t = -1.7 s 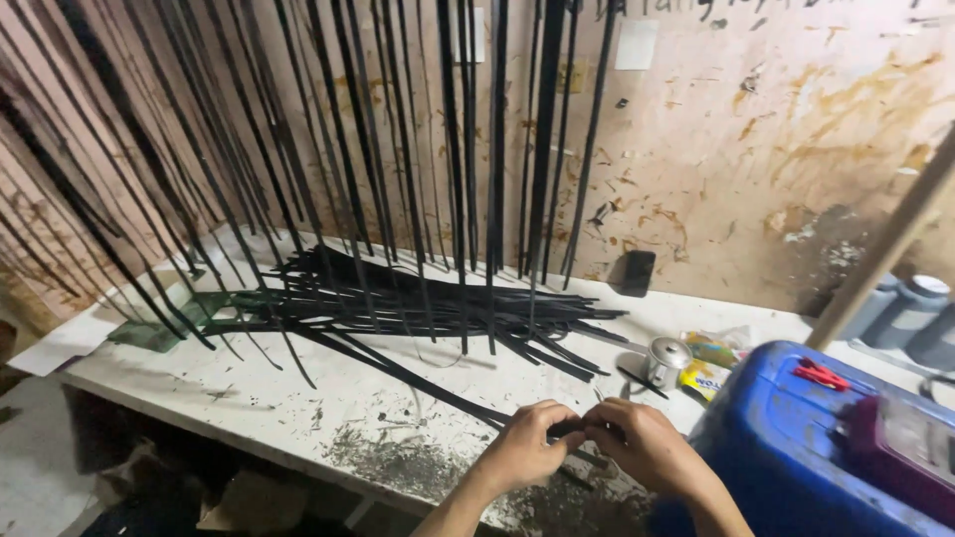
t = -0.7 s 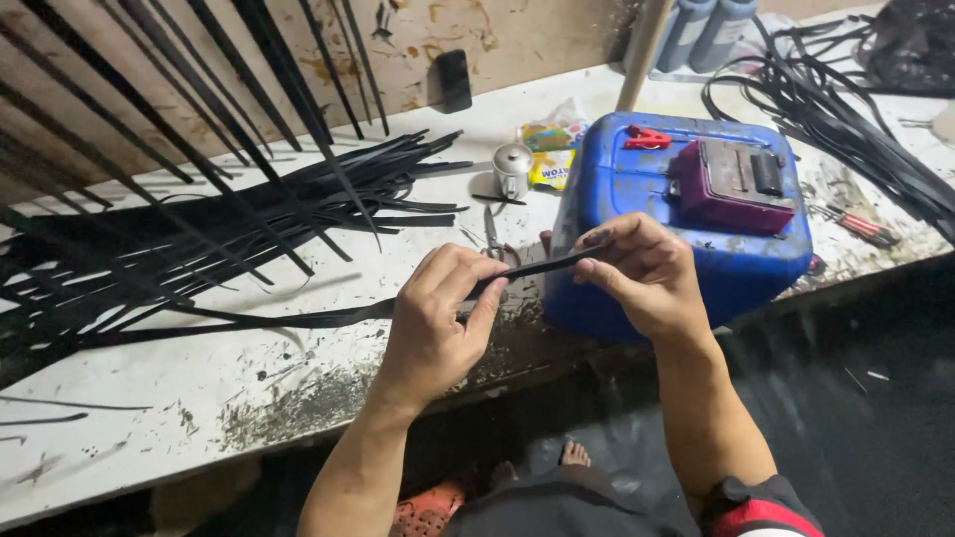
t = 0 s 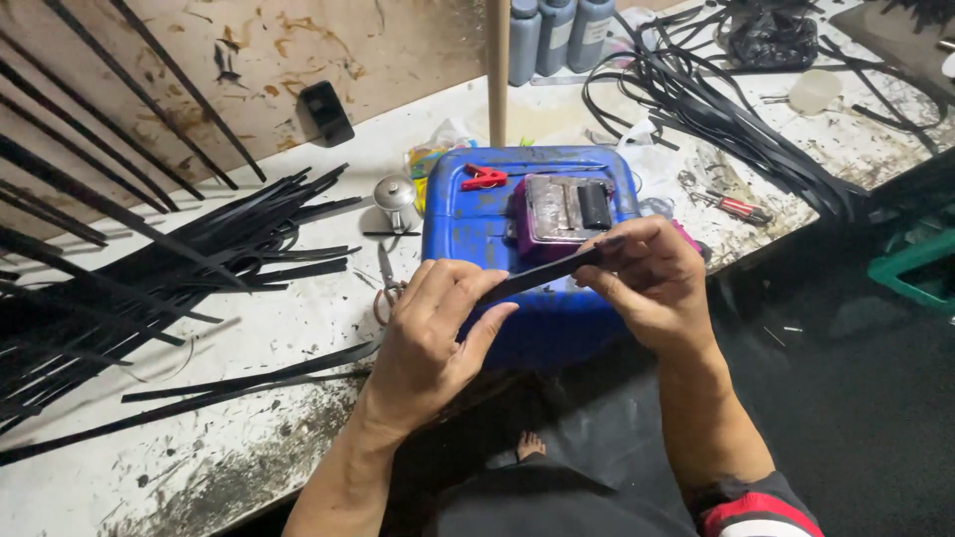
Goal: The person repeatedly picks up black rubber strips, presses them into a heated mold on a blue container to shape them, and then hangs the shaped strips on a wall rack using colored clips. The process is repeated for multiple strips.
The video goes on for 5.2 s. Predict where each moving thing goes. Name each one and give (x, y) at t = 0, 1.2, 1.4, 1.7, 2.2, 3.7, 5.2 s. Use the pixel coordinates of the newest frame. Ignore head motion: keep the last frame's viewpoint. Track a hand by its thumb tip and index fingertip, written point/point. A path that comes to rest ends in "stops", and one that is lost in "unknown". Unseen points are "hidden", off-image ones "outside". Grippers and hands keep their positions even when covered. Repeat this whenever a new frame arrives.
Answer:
black rubber strip: (355, 354) (395, 256) (400, 254) (404, 249) (413, 242) (429, 235) (443, 229)
left hand: (513, 304)/(509, 279) (522, 216)/(527, 214) (526, 209)/(528, 206) (521, 207)/(526, 206) (529, 211)/(533, 212) (569, 213)/(571, 221) (573, 213)/(576, 221)
right hand: (586, 274)/(604, 247) (598, 199)/(590, 194) (591, 198)/(591, 198) (588, 201)/(589, 199) (597, 208)/(598, 205) (649, 203)/(650, 210) (648, 210)/(654, 212)

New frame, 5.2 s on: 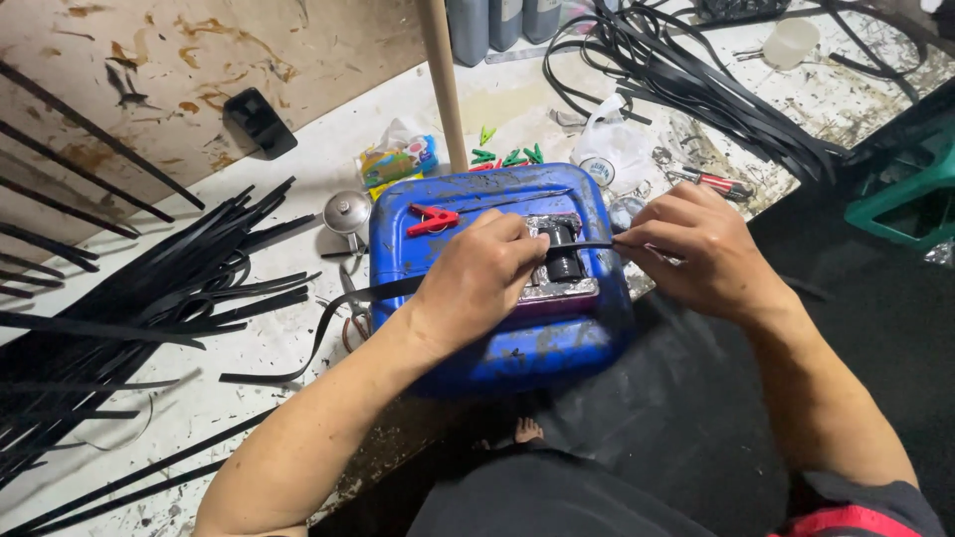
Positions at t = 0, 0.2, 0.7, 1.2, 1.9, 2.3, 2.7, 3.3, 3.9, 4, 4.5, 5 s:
black rubber strip: (391, 289) (395, 287) (401, 286) (403, 286) (569, 246) (568, 245) (566, 245) (582, 244) (571, 242) stops
right hand: (620, 244)/(627, 246) (567, 245)/(573, 246) (566, 244)/(572, 244) (566, 244)/(574, 246) (620, 245)/(628, 248) (615, 246)/(626, 249) (594, 242)/(605, 246) (620, 243)/(629, 241) (588, 239)/(596, 233) (563, 236)/(572, 238) (570, 235)/(578, 238) (574, 238)/(582, 239)

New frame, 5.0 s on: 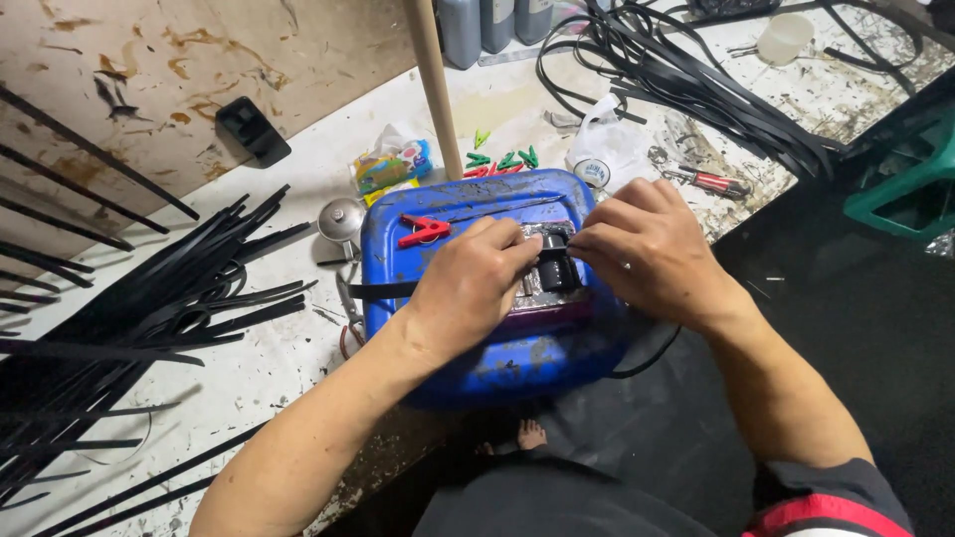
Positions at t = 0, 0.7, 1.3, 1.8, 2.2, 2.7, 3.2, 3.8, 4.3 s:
black rubber strip: (561, 252) (596, 250) (600, 246) (657, 247) (681, 312) (602, 246) (593, 246) (562, 251) (595, 252)
left hand: (523, 260)/(534, 260) (528, 259)/(536, 262) (526, 256)/(529, 262) (527, 259)/(530, 256) (530, 259)/(533, 264) (530, 254)/(531, 260) (531, 252)/(528, 261) (526, 258)/(539, 247) (576, 307)/(569, 227)
right hand: (570, 245)/(579, 246) (612, 244)/(620, 244) (613, 249)/(622, 246) (618, 250)/(623, 238) (624, 245)/(632, 244) (616, 245)/(625, 247) (610, 246)/(617, 247) (576, 243)/(583, 250) (616, 248)/(620, 254)

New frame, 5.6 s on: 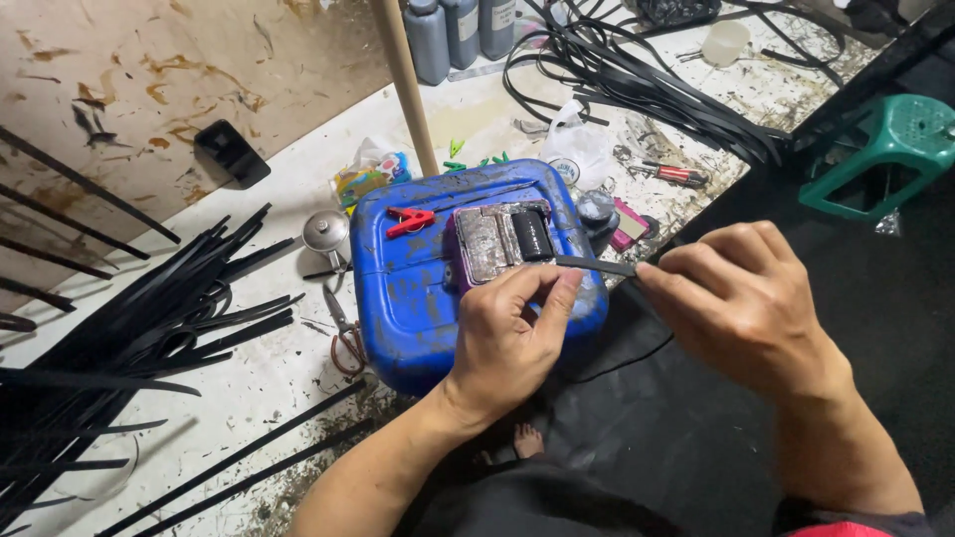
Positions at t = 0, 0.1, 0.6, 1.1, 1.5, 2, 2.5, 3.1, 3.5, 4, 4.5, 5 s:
black rubber strip: (615, 268) (605, 286) (589, 381) (573, 465) (540, 536) outside outside outside outside outside hidden hidden
left hand: (574, 275)/(573, 286) (569, 289)/(569, 298) (559, 376)/(573, 397) (536, 518)/(555, 521) outside outside outside outside outside outside unknown
right hand: (636, 278)/(643, 275) (638, 302)/(630, 296) (613, 405)/(616, 395) (575, 442)/(588, 429) (540, 461)/(546, 461) (507, 500)/(509, 506) outside outside outside outside outside unknown

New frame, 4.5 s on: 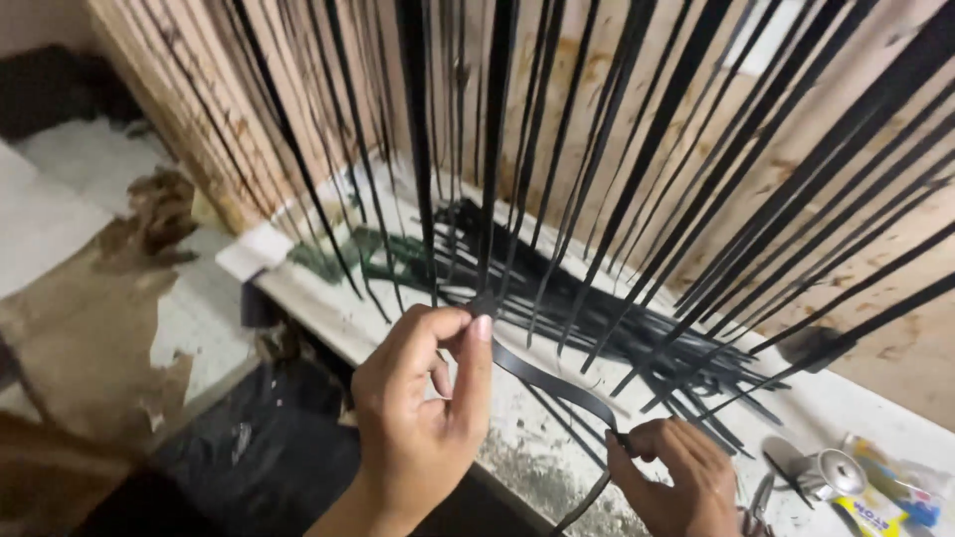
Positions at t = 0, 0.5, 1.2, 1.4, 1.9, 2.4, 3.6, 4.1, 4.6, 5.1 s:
black rubber strip: (604, 413) (814, 259) hidden hidden hidden outside outside (548, 280) (519, 384) (519, 384)
right hand: (606, 436)/(629, 456) (673, 370)/(719, 409) unknown

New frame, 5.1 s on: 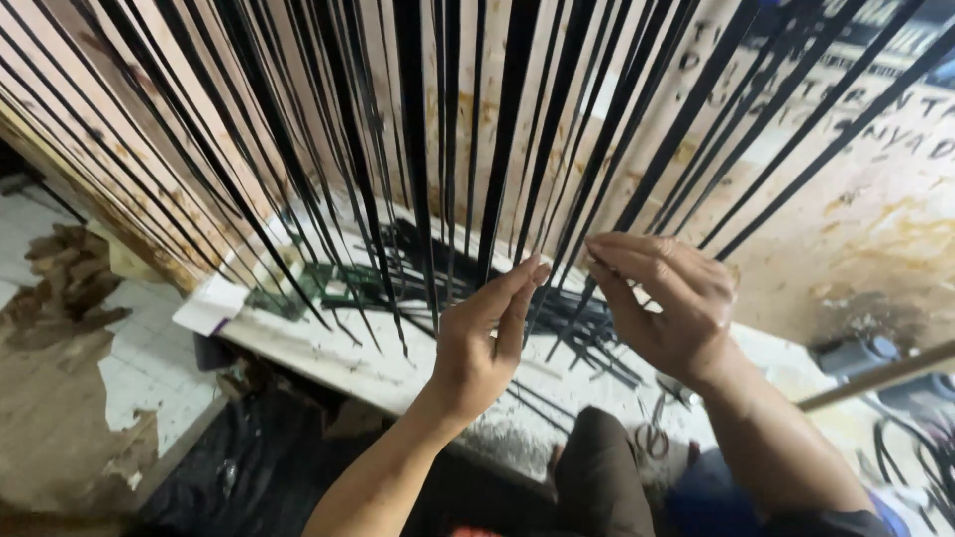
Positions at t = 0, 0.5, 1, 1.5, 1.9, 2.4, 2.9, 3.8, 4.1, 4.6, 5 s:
black rubber strip: (537, 413) (537, 413) (537, 413) (537, 413) (537, 413) (537, 413) (537, 413) (540, 390) (579, 414) (599, 423) (605, 420)
left hand: (533, 296)/(545, 259) (510, 388)/(515, 370) (526, 461)/(527, 452) (584, 524)/(580, 525) outside (623, 522)/(620, 523) (606, 468)/(604, 471) (635, 451)/(644, 445) (669, 459)/(673, 460) (689, 478)/(697, 473) (684, 475)/(697, 478)
right hand: (591, 260)/(586, 252) (546, 365)/(544, 365) (551, 449)/(554, 450) (603, 518)/(603, 514) (647, 533)/(647, 531) (642, 505)/(644, 504) (603, 459)/(604, 453) (648, 461)/(652, 454) (687, 470)/(693, 469) (703, 481)/(707, 481) (706, 490)/(710, 488)

